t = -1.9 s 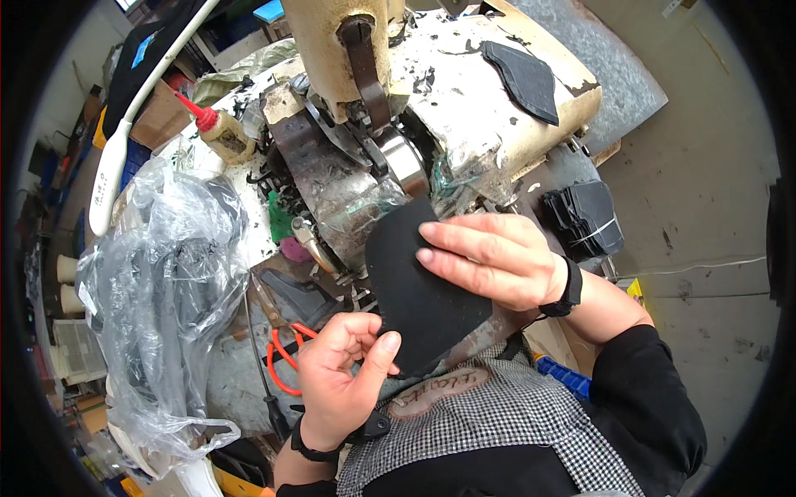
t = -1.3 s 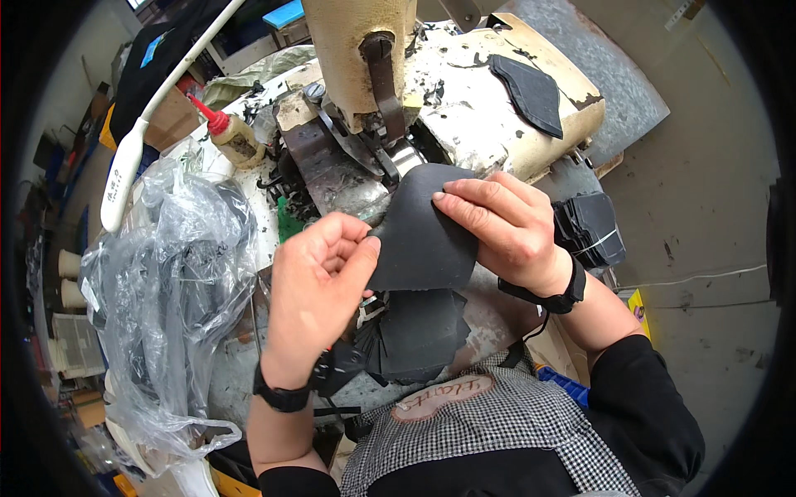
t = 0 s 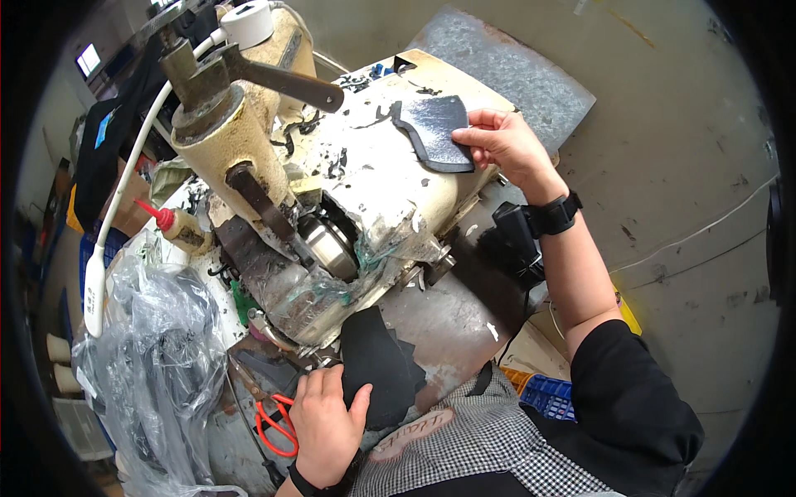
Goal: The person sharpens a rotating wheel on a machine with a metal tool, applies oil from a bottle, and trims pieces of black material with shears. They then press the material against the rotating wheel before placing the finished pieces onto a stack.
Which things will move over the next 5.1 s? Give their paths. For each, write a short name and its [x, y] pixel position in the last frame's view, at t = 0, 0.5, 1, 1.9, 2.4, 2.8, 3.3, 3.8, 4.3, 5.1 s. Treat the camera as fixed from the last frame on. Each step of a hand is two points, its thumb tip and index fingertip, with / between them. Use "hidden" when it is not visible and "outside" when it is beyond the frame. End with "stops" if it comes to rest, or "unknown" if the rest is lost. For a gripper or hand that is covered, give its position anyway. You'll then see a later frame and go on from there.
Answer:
black curved material piece: [374, 363] [374, 363] [374, 363] [374, 363] [352, 347] [348, 315] [303, 317] [370, 216] [430, 117] [457, 123]
metal machine adjustment knob: [165, 17] [154, 30] hidden hidden hidden hidden hidden hidden [172, 17] hidden
left hand: [370, 393]/[339, 370] [360, 389]/[337, 373] [369, 390]/[340, 371] [368, 387]/[339, 371] [331, 389]/[325, 377] [319, 351]/[323, 341] [257, 302]/[257, 308] [305, 276]/[296, 283] [231, 305]/[231, 312] [199, 261]/[177, 255]
right hand: [456, 133]/[457, 130] outside [100, 48]/[192, 10] [376, 95]/[370, 63] [373, 333]/[344, 321] [359, 299]/[332, 275] [355, 326]/[335, 316] [401, 210]/[374, 197] [453, 120]/[456, 123] [504, 94]/[517, 88]

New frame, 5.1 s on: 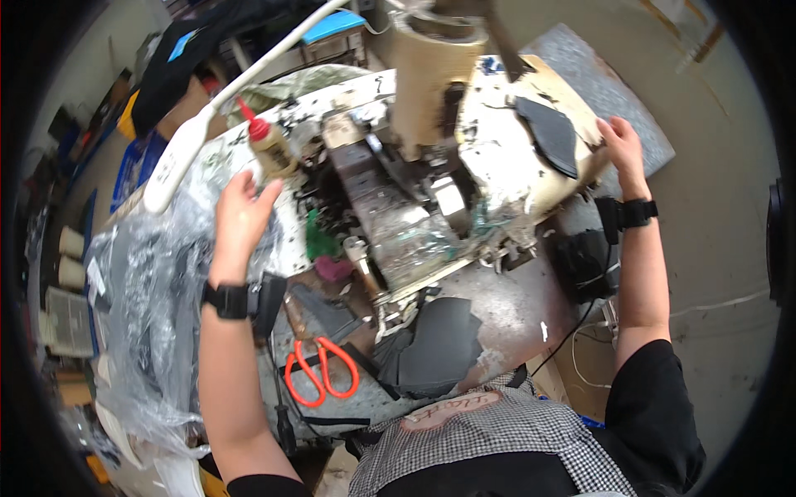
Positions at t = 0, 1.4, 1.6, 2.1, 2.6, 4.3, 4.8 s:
oil bottle with red nozzle: [270, 148] [270, 148] hidden hidden hidden [323, 231] hidden
left hand: [276, 185]/[250, 174] [368, 227]/[384, 216] [370, 227]/[392, 213] [374, 228]/[390, 214] [378, 239]/[383, 225] [307, 246]/[302, 208] [312, 252]/[306, 219]
right hand: [598, 121]/[608, 119] [604, 113]/[605, 111] [622, 126]/[610, 106] [612, 126]/[606, 103] [612, 122]/[607, 104] [605, 110]/[602, 110] [616, 122]/[618, 108]

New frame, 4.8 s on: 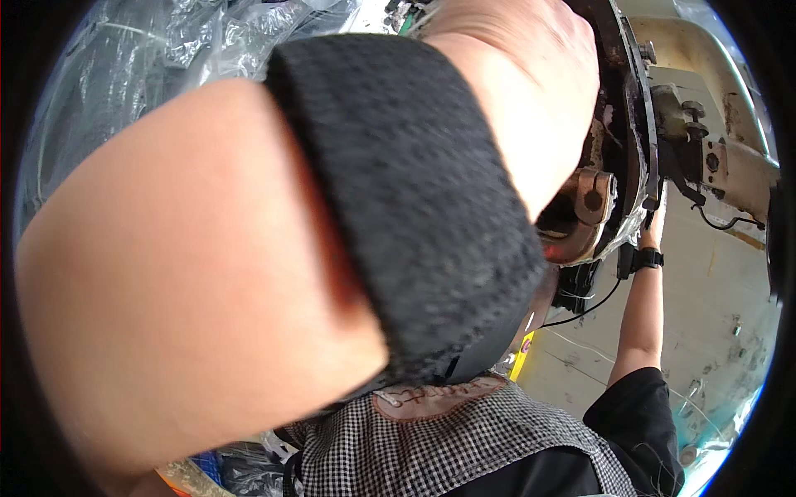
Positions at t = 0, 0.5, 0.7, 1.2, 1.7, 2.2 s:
oil bottle with red nozzle: hidden hidden hidden [303, 24] [548, 326] [569, 296]
left hand: [391, 87]/[451, 33] [392, 96]/[449, 40] [413, 56]/outside [214, 101]/outside [586, 359]/[572, 302] [609, 308]/[585, 287]
right hand: [649, 196]/[654, 187] [646, 203]/[657, 183] [646, 190]/[653, 171] [642, 177]/[635, 174] [632, 169]/[633, 168] [632, 171]/[635, 169]

